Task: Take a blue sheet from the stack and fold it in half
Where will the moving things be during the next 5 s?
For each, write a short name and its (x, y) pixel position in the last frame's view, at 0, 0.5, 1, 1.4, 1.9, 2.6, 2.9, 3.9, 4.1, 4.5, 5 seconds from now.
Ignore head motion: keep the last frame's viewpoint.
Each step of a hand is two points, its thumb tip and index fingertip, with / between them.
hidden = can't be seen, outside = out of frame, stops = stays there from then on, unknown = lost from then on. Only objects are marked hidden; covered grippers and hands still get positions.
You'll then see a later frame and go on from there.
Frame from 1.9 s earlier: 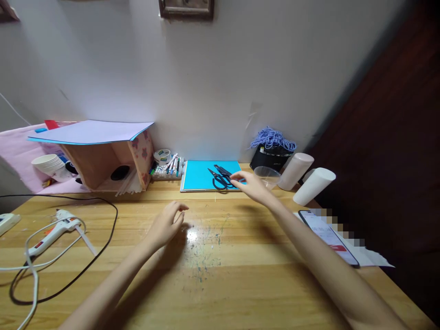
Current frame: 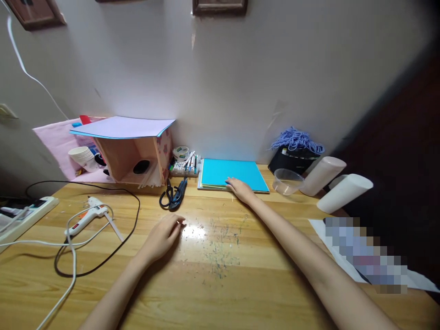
blue paper sheet: (232, 174) (234, 174) (236, 173) (235, 173) (234, 173) (233, 173) (235, 172) (247, 263) (241, 270) (239, 247) (241, 246)
left hand: (181, 225)/(186, 223) (177, 220)/(180, 207) (181, 223)/(186, 215) (182, 224)/(187, 218) (182, 225)/(188, 219) (183, 226)/(190, 220) (183, 226)/(190, 221) (190, 223)/(191, 211) (203, 222)/(202, 214) (214, 206)/(213, 220) (229, 227)/(221, 227)
right hand: (228, 185)/(226, 182) (227, 186)/(227, 182) (233, 182)/(228, 180) (230, 186)/(225, 184) (226, 186)/(225, 186) (231, 184)/(227, 183) (233, 184)/(230, 185) (285, 255)/(286, 262) (284, 250)/(282, 247) (271, 235)/(265, 229) (268, 224)/(267, 218)

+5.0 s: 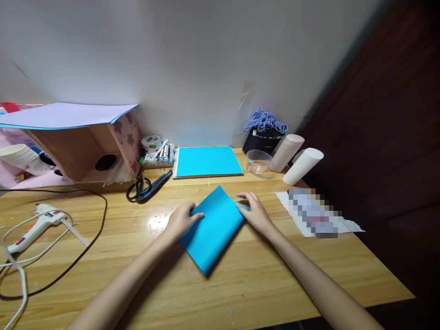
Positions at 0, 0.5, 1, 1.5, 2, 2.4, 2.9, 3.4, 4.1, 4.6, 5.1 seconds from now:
blue paper sheet: (212, 228) (217, 208) (216, 212) (219, 218) (221, 237) (223, 236) (220, 236) (210, 241) (213, 243) (212, 243) (213, 233)
left hand: (203, 213)/(195, 214) (201, 205)/(197, 212) (201, 208)/(199, 214) (203, 209)/(204, 210) (202, 208)/(198, 217) (202, 209)/(197, 220) (200, 208)/(197, 219) (198, 206)/(198, 214) (200, 207)/(197, 217) (200, 207)/(196, 217) (197, 205)/(195, 214)
right hand: (239, 204)/(239, 198) (229, 213)/(224, 209) (228, 218)/(223, 212) (234, 208)/(230, 207) (233, 213)/(230, 209) (237, 206)/(237, 210) (237, 206)/(236, 207) (232, 215)/(230, 211) (235, 208)/(239, 213) (239, 203)/(242, 210) (235, 209)/(236, 215)

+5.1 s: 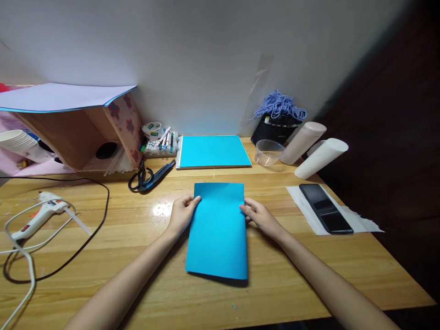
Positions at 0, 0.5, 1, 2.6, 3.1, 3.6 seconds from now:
blue paper sheet: (218, 228) (229, 213) (224, 206) (228, 184) (225, 190) (222, 184)
left hand: (202, 198)/(199, 207) (211, 208)/(209, 218) (208, 203)/(200, 214) (200, 228)/(211, 213) unknown
right hand: (243, 204)/(243, 210) (249, 197)/(249, 204) (243, 203)/(240, 207) (242, 206)/(242, 216) (241, 209)/(240, 216) (239, 205)/(239, 212)

